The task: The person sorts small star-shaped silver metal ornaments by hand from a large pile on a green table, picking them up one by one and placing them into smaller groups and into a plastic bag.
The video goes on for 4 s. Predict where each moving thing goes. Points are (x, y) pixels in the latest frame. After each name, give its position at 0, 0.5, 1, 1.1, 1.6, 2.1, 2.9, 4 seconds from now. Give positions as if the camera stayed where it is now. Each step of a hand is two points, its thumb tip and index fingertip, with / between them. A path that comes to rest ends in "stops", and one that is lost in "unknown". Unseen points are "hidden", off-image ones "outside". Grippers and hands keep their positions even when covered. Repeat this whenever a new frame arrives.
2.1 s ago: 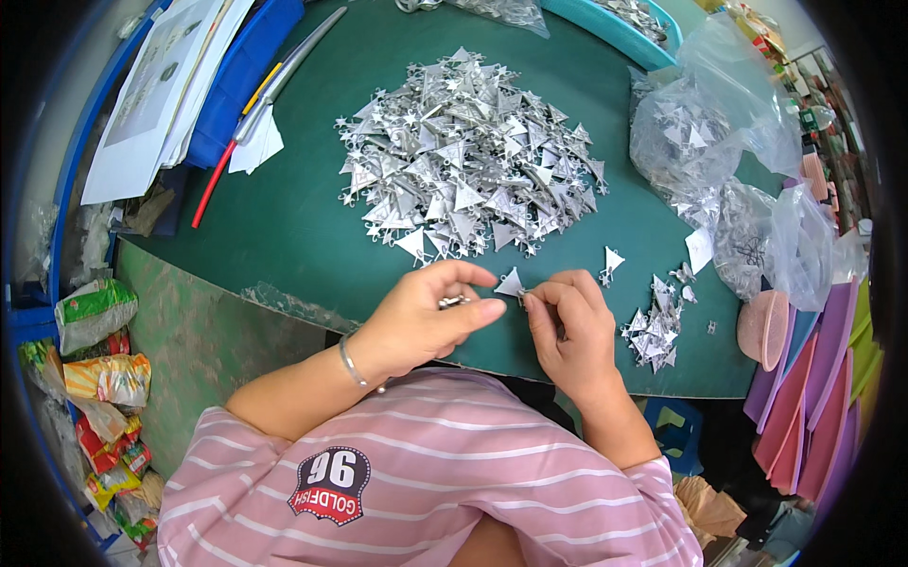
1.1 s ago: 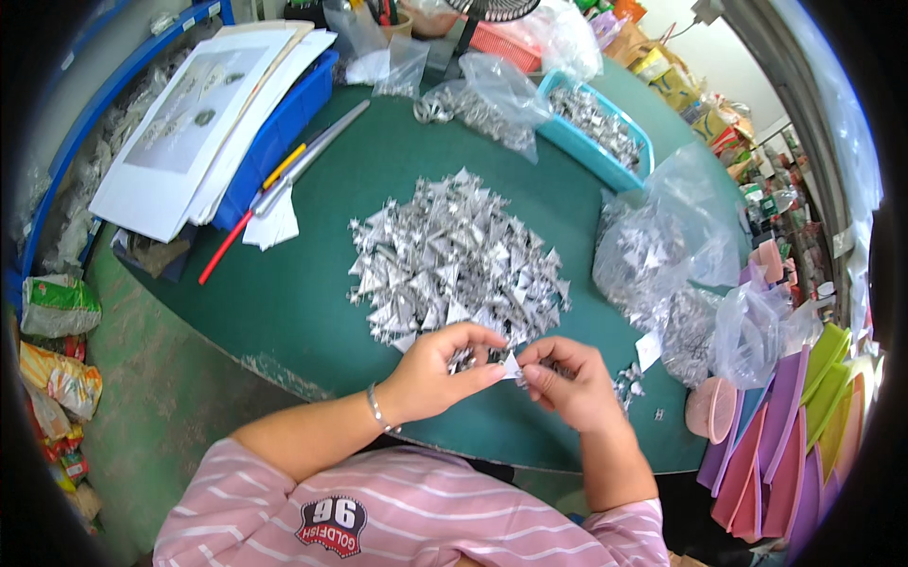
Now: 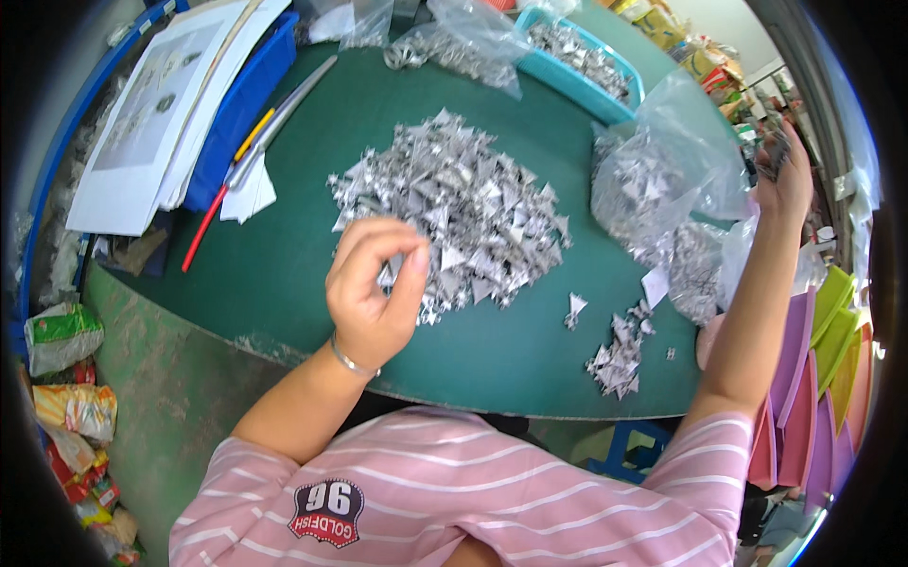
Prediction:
silver triangle star ornament: (575, 308) (581, 312) (586, 315) (634, 299) hidden hidden hidden hidden
silver triangle star ornament: hidden hidden hidden hidden hidden hidden (550, 290) (569, 306)
left hand: (421, 250)/(417, 244) (447, 294)/(449, 279) (443, 290)/(441, 283) (440, 290)/(438, 282) (455, 308)/(459, 290) (472, 323)/(485, 310) (461, 285)/(476, 276) (523, 305)/(529, 287)
right hand: (785, 128)/(778, 122) (555, 277)/(533, 249) (580, 320)/(599, 308) (614, 311)/(630, 298) (545, 306)/(546, 266) (520, 354)/(521, 332) (572, 309)/(576, 302) (584, 307)/(565, 308)

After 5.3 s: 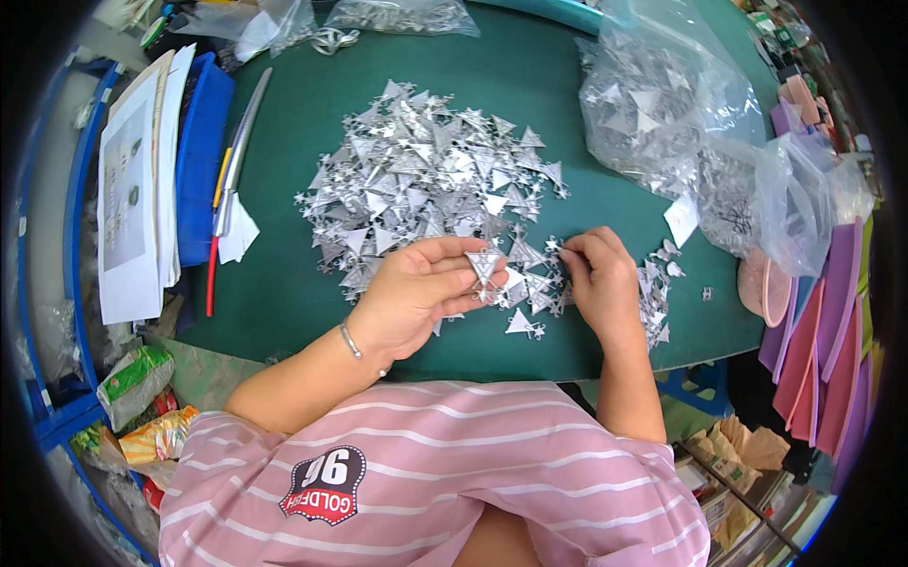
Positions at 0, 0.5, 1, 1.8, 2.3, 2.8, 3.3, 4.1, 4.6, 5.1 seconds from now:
silver triangle star ornament: hidden hidden (521, 243) (548, 247) (549, 248) (547, 249) (547, 249) (563, 231) (551, 248) (548, 244)
handful of silver ornaments: hidden hidden (422, 222) hidden hidden hidden (424, 228) (430, 255) (414, 174) hidden
left hand: (474, 273)/(485, 245) (454, 279)/(465, 238) (456, 219)/(452, 208) (479, 232)/(481, 221) (459, 240)/(455, 236) (453, 240)/(448, 242) (464, 233)/(461, 232) (451, 221)/(472, 232) (443, 173)/(442, 157) (461, 176)/(463, 158)
right hand: (570, 252)/(573, 248) (628, 255)/(612, 258) (525, 250)/(543, 238) (578, 243)/(579, 237) (576, 248)/(579, 242) (567, 247)/(573, 245) (623, 248)/(603, 240) (549, 244)/(569, 232) (598, 233)/(604, 233) (564, 252)/(567, 243)

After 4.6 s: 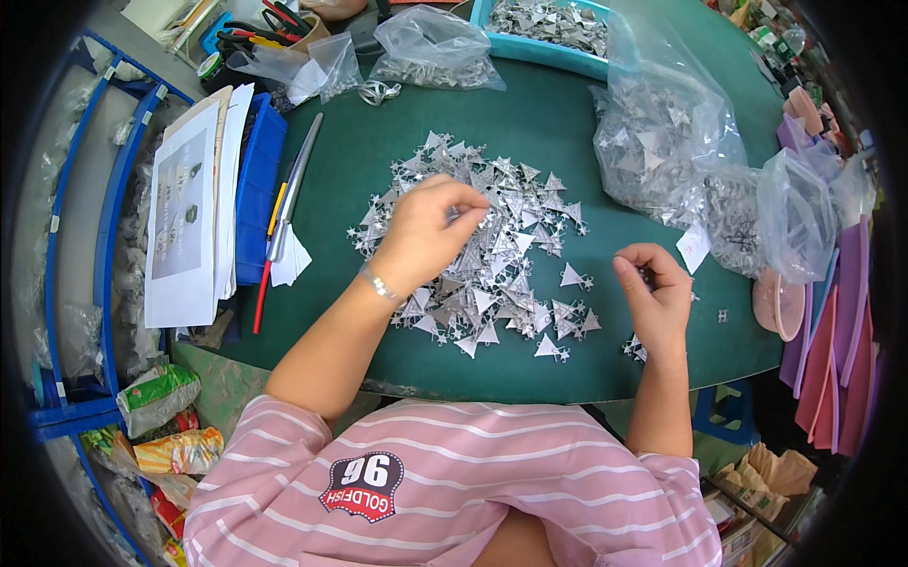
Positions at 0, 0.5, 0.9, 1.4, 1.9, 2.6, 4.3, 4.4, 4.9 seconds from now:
silver triangle star ornament: (573, 278) (570, 276) (570, 280) (595, 270) (574, 272) (573, 270) hidden hidden hidden
silver triangle star ornament: hidden hidden hidden hidden (556, 243) (556, 243) (568, 240) (575, 250) (570, 267)
handful of silver ornaments: (454, 214) hidden hidden hidden hidden (497, 272) hidden hidden hidden
left hand: (479, 213)/(477, 199) (493, 217)/(495, 201) (487, 211)/(488, 206) (485, 256)/(482, 250) (480, 255)/(475, 249) (497, 255)/(504, 260) unknown
right hand: (614, 262)/(618, 262) (585, 283)/(588, 274) (583, 282)/(584, 277) (580, 273)/(576, 259) (594, 271)/(595, 265) (588, 273)/(588, 268) (573, 247)/(581, 244) (576, 252)/(581, 252) (594, 254)/(598, 251)

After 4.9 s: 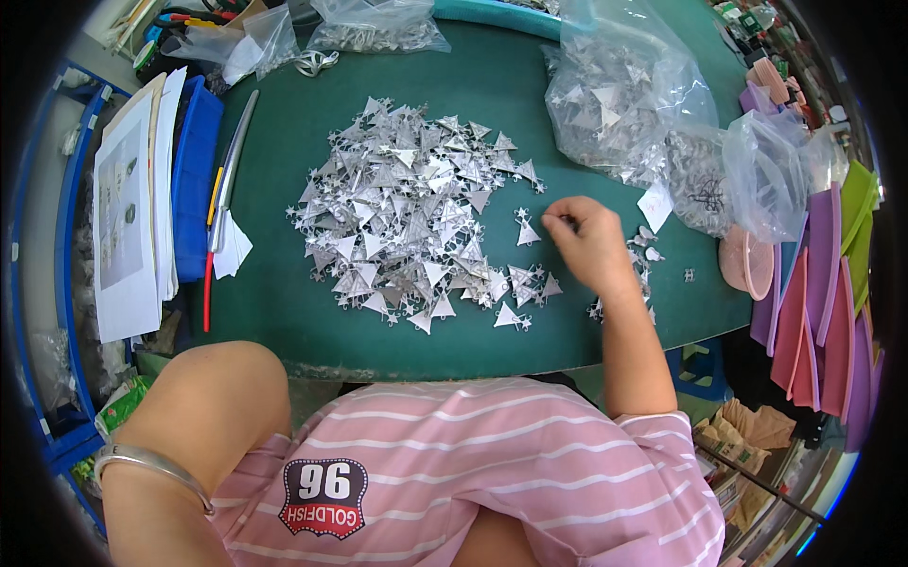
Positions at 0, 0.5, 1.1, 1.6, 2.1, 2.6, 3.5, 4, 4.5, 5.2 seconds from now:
silver triangle star ornament: (526, 231) (521, 221) (583, 249) (504, 259) hidden hidden hidden hidden hidden hidden
handful of silver ornaments: hidden hidden hidden (460, 257) (541, 77) (467, 213) hidden hidden hidden hidden
silver triangle star ornament: hidden hidden hidden hidden (528, 295) (529, 294) (530, 292) (557, 263) (557, 264) (562, 272)
right hand: (551, 217)/(555, 214) (530, 227)/(537, 227) (564, 255)/(555, 239) (525, 268)/(532, 261) (523, 44)/(507, 46) (495, 145)/(461, 156) (556, 295)/(550, 279) (579, 259)/(584, 239) (578, 262)/(577, 256) (571, 276)/(578, 265)

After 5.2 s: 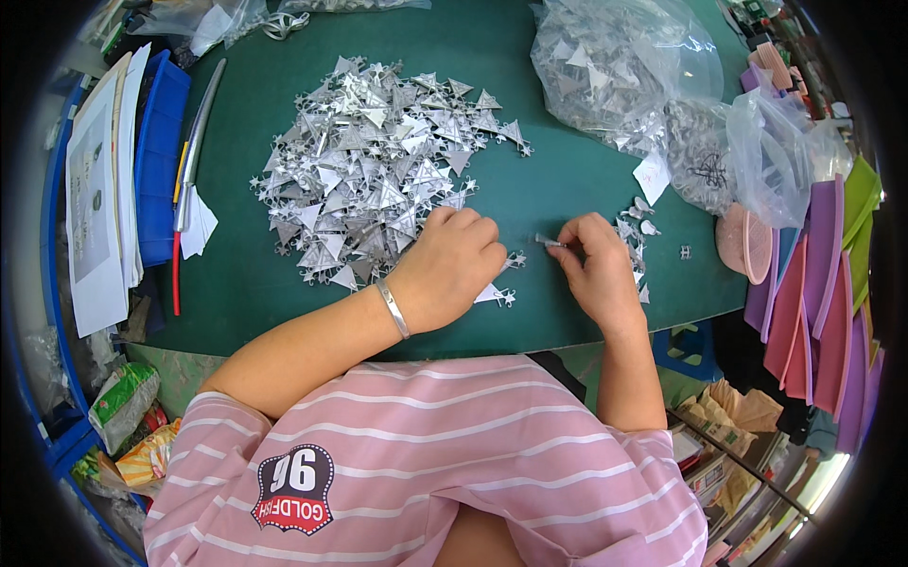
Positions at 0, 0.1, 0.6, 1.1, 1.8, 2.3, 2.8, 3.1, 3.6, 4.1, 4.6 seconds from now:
silver triangle star ornament: (549, 242) (551, 225) (526, 227) (532, 233) stops
silver triangle star ornament: (509, 261) (509, 261) (509, 261) (509, 261) (509, 261) (503, 264) (512, 261) (511, 262) (624, 244) (596, 209) (474, 249)
left hand: (487, 271)/(496, 261) (486, 266)/(489, 261) (609, 515)/(618, 508) outside (714, 564)/(697, 557) (715, 557)/(699, 552) (711, 555)/(697, 552) (711, 552)/(700, 546) (706, 550)/(696, 544) (667, 313)/(670, 319) (474, 204)/(506, 213)
right hand: (559, 248)/(567, 236) (558, 249)/(565, 238) (557, 237)/(559, 227) (581, 238)/(578, 232) (557, 238)/(558, 232) (519, 266)/(519, 252) (568, 243)/(565, 234) (531, 266)/(529, 257) (629, 251)/(610, 229) (603, 241)/(593, 201) (573, 235)/(564, 211)

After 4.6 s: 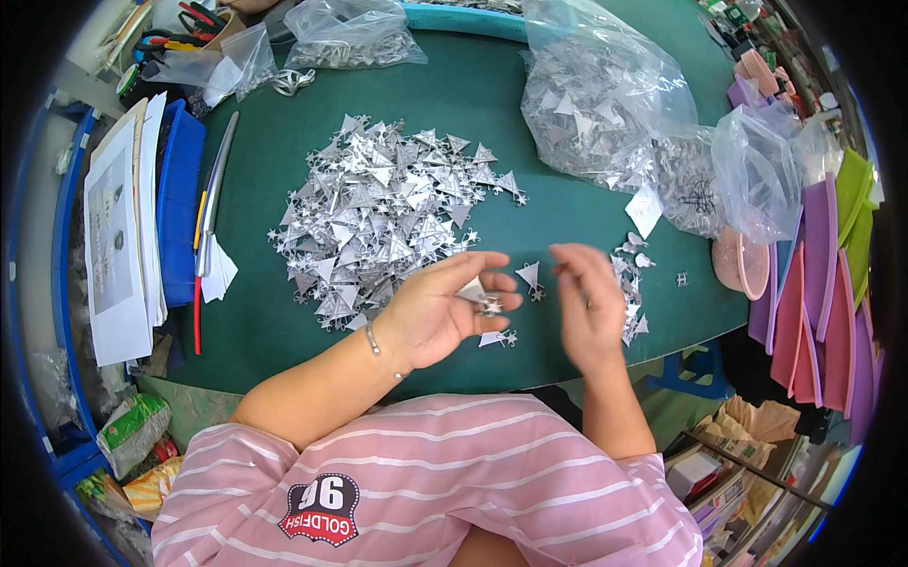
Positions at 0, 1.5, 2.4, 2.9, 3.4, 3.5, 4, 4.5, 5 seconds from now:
silver triangle star ornament: (494, 337) (578, 282) hidden hidden hidden hidden hidden hidden hidden
silver triangle star ornament: hidden hidden (460, 288) (469, 284) (481, 285) (487, 277) (512, 274) (506, 271) (511, 277)
left hand: (474, 254)/(504, 259) (475, 290)/(485, 293) (329, 240)/(375, 233) (417, 274)/(416, 258) (421, 292)/(418, 272) (420, 288)/(417, 273) (412, 289)/(408, 283) (401, 287)/(402, 279) (419, 301)/(421, 299)
right hand: (568, 275)/(558, 254) (590, 290)/(566, 277) (460, 297)/(470, 276) (477, 290)/(474, 274) (485, 292)/(485, 277) (499, 285)/(501, 274) (546, 260)/(547, 254) (513, 276)/(515, 271) (545, 260)/(546, 253)

